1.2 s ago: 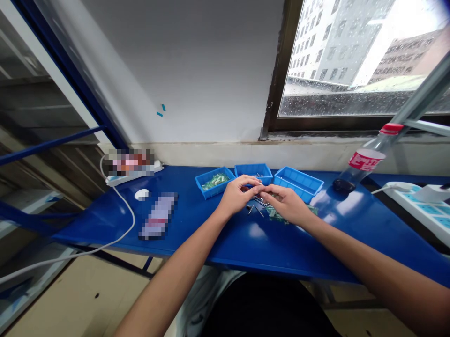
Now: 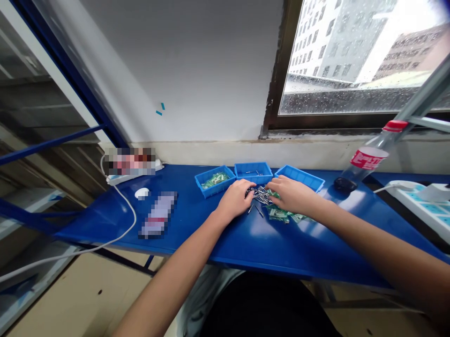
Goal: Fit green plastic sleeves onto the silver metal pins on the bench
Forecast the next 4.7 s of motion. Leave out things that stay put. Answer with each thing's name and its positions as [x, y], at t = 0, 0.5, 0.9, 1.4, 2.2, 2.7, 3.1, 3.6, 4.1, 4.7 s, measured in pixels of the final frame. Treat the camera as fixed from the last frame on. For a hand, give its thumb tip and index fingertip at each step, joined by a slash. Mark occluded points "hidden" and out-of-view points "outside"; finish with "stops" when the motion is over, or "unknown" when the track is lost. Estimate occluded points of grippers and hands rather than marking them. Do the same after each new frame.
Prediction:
left hand: [253, 192]/[258, 187] [266, 195]/[262, 171] [266, 192]/[258, 168] [263, 192]/[269, 184] [262, 188]/[261, 180] [261, 189]/[264, 180] [264, 190]/[260, 189] [264, 190]/[264, 183] [268, 193]/[267, 183] [262, 188]/[260, 179]
right hand: [270, 197]/[265, 193] [278, 184]/[273, 180] [269, 189]/[268, 180] [274, 183]/[268, 183] [268, 190]/[269, 181] [269, 189]/[269, 183] [270, 189]/[273, 188] [268, 191]/[269, 181] [264, 197]/[265, 189] [270, 189]/[268, 185]

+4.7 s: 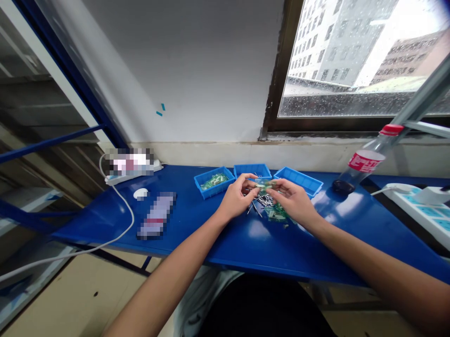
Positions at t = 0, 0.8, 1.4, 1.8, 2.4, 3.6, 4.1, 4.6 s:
left hand: [260, 190]/[258, 180] [265, 193]/[263, 188] [228, 179]/[228, 181] [241, 180]/[243, 178] [256, 191]/[261, 189] [261, 197]/[268, 181] [267, 198]/[269, 192] [262, 200]/[267, 178]
right hand: [268, 191]/[266, 187] [271, 191]/[263, 193] [266, 201]/[256, 201] [260, 209]/[252, 211] [264, 201]/[261, 201] [267, 197]/[267, 189] [267, 198]/[266, 194] [265, 196]/[265, 196]

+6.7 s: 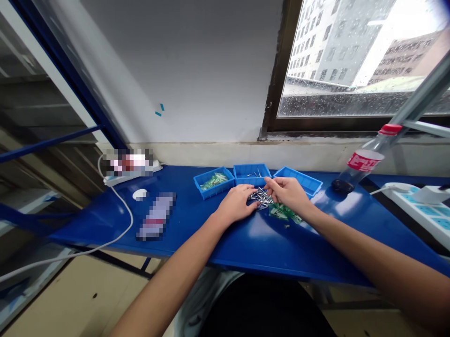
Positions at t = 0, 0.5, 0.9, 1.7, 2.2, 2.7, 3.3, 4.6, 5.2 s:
silver metal pin: hidden hidden hidden hidden [252, 187] [263, 188] [263, 190] stops
left hand: [259, 204]/[259, 192] [252, 198]/[257, 196] [249, 195]/[257, 193] [249, 197]/[254, 195] [252, 190]/[256, 186] [263, 193]/[265, 184] [264, 193]/[265, 188] [264, 194]/[262, 182] [265, 193]/[259, 182]
right hand: [265, 179]/[266, 191] [265, 192]/[271, 201] [265, 193]/[270, 203] [264, 195]/[271, 204] [265, 194]/[267, 200] [266, 197]/[265, 190] [265, 197]/[264, 194] [264, 197]/[263, 199] [262, 197]/[259, 198]

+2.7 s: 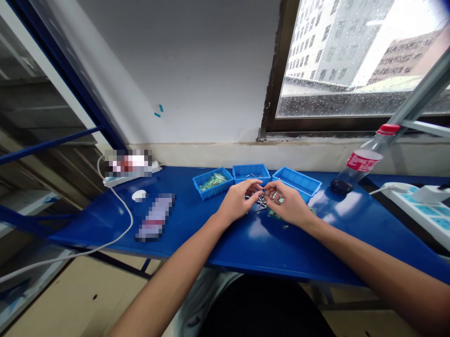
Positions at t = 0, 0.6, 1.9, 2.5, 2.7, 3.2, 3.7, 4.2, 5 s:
silver metal pin: [262, 189] [262, 191] [260, 195] [260, 193] [260, 193] [262, 178] hidden hidden hidden
green plastic piece: hidden hidden hidden hidden hidden hidden [271, 196] [271, 189] [263, 191]
left hand: [262, 194]/[264, 185] [263, 193]/[264, 189] [263, 195]/[261, 183] [264, 194]/[258, 183] [264, 194]/[259, 181] [259, 199]/[257, 192] [256, 200]/[256, 192] [265, 201]/[263, 189] [259, 192]/[261, 178]
right hand: [266, 197]/[264, 191] [264, 197]/[263, 195] [263, 198]/[262, 200] [261, 198]/[258, 199] [262, 197]/[258, 199] [268, 178]/[266, 183] [267, 201]/[266, 196] [271, 188]/[271, 186] [263, 197]/[262, 187]

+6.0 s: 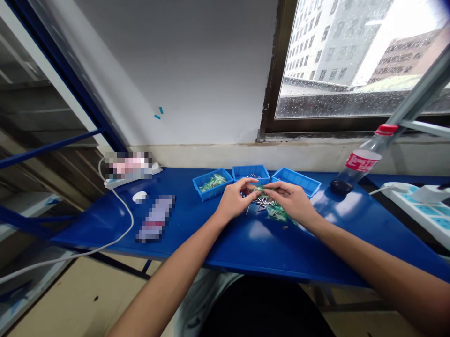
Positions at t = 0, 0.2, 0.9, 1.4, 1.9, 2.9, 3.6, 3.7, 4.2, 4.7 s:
green plastic piece: [259, 188] [260, 188] [258, 186] [262, 187] [259, 188] [252, 182] hidden hidden hidden hidden
left hand: [262, 194]/[259, 183] [260, 192]/[258, 182] [259, 191]/[259, 187] [265, 196]/[262, 187] [260, 194]/[261, 181] [251, 188]/[256, 182] [223, 182]/[225, 178] [226, 181]/[225, 179] [234, 180]/[230, 174] [250, 188]/[257, 185]
right hand: [266, 191]/[264, 190] [265, 195]/[264, 188] [265, 193]/[268, 183] [264, 196]/[267, 189] [266, 192]/[267, 186] [269, 191]/[267, 177] [258, 213]/[250, 206] [257, 216]/[246, 209] [259, 212]/[249, 213] [261, 203]/[252, 199]

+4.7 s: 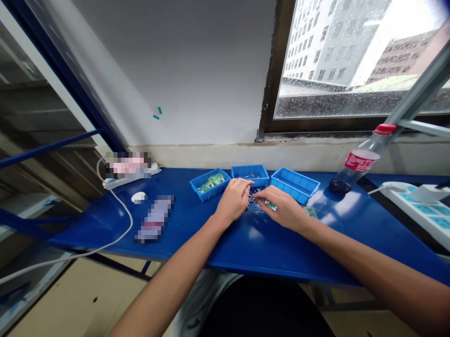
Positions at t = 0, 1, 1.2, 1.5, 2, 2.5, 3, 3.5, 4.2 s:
silver metal pin: [252, 198] [259, 191] [259, 195] [260, 197] [260, 192] [258, 195] [260, 191] [260, 194] [258, 197]
left hand: [249, 188]/[257, 185] [258, 193]/[255, 173] [259, 199]/[259, 176] [260, 203]/[264, 181] [262, 193]/[262, 186] [253, 185]/[257, 184] [255, 189]/[261, 187] [258, 197]/[259, 175] [259, 192]/[253, 178]
right hand: [261, 203]/[251, 200] [263, 195]/[262, 188] [262, 196]/[261, 195] [261, 198]/[263, 199] [262, 196]/[259, 197] [262, 198]/[259, 198] [263, 196]/[260, 196] [262, 195]/[263, 195] [261, 198]/[259, 200]

